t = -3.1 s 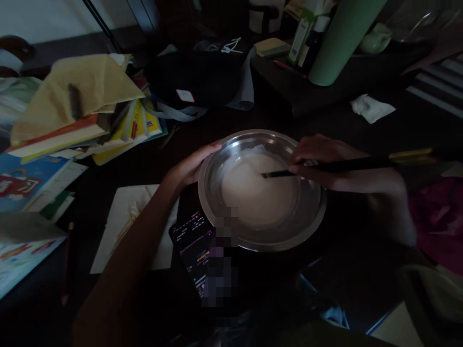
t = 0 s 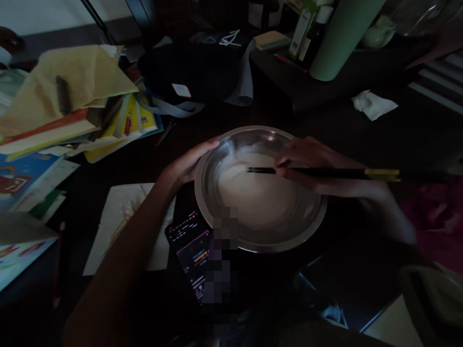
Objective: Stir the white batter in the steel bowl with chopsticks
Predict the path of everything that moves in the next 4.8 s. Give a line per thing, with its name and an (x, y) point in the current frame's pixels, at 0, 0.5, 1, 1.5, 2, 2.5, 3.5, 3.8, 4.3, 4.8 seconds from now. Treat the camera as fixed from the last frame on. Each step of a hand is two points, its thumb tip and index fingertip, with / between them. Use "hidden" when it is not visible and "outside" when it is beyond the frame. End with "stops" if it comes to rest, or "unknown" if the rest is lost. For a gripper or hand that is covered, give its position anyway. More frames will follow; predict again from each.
pair of black chopsticks with gold bands: (326, 173) (307, 183) (329, 178) (354, 155) (318, 172) (313, 185) (338, 168) (317, 176) (314, 184) (315, 187)
right hand: (283, 179)/(276, 176) (273, 193)/(264, 186) (290, 199)/(282, 196) (302, 169)/(303, 172) (279, 179)/(272, 176) (279, 201)/(269, 194) (293, 187)/(299, 185) (276, 187)/(274, 183) (273, 194)/(270, 190) (276, 197)/(273, 194)

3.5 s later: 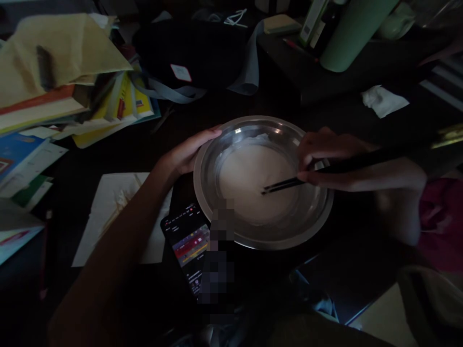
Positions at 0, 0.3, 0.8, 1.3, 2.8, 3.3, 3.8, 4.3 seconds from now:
pair of black chopsticks with gold bands: (352, 164) (327, 171) (323, 180) (324, 184) (349, 173) (355, 169) (359, 166) (343, 174)
right hand: (300, 183)/(305, 181) (281, 182)/(279, 178) (278, 189)/(274, 185) (280, 192)/(277, 189) (295, 191)/(295, 192) (300, 186)/(299, 188) (301, 184)/(300, 185) (294, 190)/(296, 190)

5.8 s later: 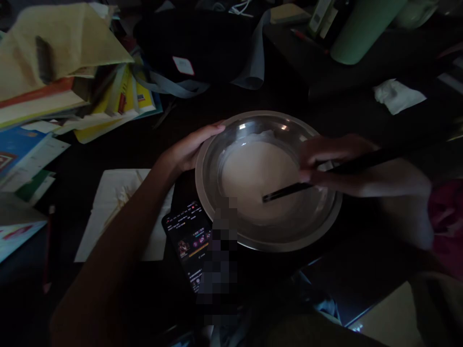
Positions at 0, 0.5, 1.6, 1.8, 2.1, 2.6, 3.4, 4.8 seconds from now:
pair of black chopsticks with gold bands: (354, 166) (356, 163) (338, 177) (354, 151) (339, 173) (338, 168) (352, 158) (347, 167)
right hand: (299, 183)/(306, 185) (300, 180)/(309, 185) (293, 194)/(290, 190) (302, 166)/(308, 169) (294, 186)/(289, 183) (295, 181)/(291, 178) (305, 180)/(305, 183) (305, 186)/(302, 187)

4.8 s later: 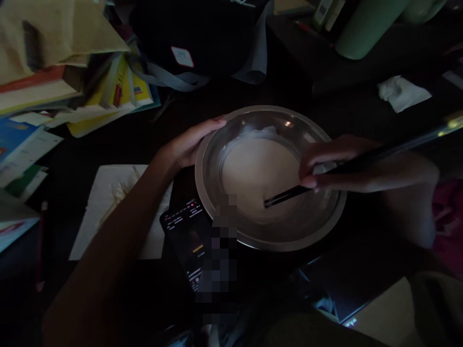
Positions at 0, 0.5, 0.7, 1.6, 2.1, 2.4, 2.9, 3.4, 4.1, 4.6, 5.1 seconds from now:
pair of black chopsticks with gold bands: (354, 165) (350, 163) (346, 149) (339, 170) (343, 164) (363, 144) (357, 154) (360, 152) (336, 173) stops
right hand: (309, 184)/(305, 185) (306, 183)/(300, 182) (298, 162)/(293, 160) (295, 183)/(289, 180) (297, 178)/(292, 176) (311, 158)/(317, 165) (304, 166)/(309, 169) (308, 163)/(314, 170) (292, 185)/(288, 179) stops

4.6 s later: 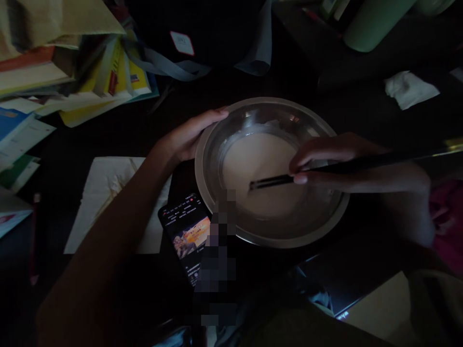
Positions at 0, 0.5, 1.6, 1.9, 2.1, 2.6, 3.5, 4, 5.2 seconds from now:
pair of black chopsticks with gold bands: (347, 167) (344, 167) (350, 149) (344, 167) (352, 149) (359, 146) (347, 152) (353, 149) (348, 166)
right hand: (301, 178)/(295, 176) (300, 179)/(293, 176) (303, 161)/(302, 161) (298, 181)/(292, 177) (300, 155)/(301, 159) (304, 156)/(304, 158) (297, 158)/(293, 158) (301, 158)/(298, 158) (302, 186)/(295, 180)

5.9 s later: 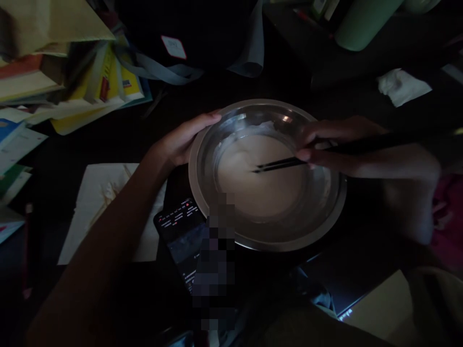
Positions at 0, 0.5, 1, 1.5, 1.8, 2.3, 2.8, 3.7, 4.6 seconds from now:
pair of black chopsticks with gold bands: (353, 148) (358, 153) (362, 153) (358, 157) (340, 157) (348, 151) (349, 148) (340, 157) (338, 164)
right hand: (301, 165)/(300, 166) (308, 171)/(309, 174) (311, 164)/(312, 170) (305, 170)/(307, 175) (294, 166)/(291, 165) (302, 163)/(303, 166) (304, 162)/(303, 162) (295, 163)/(292, 160) (292, 174)/(287, 169)

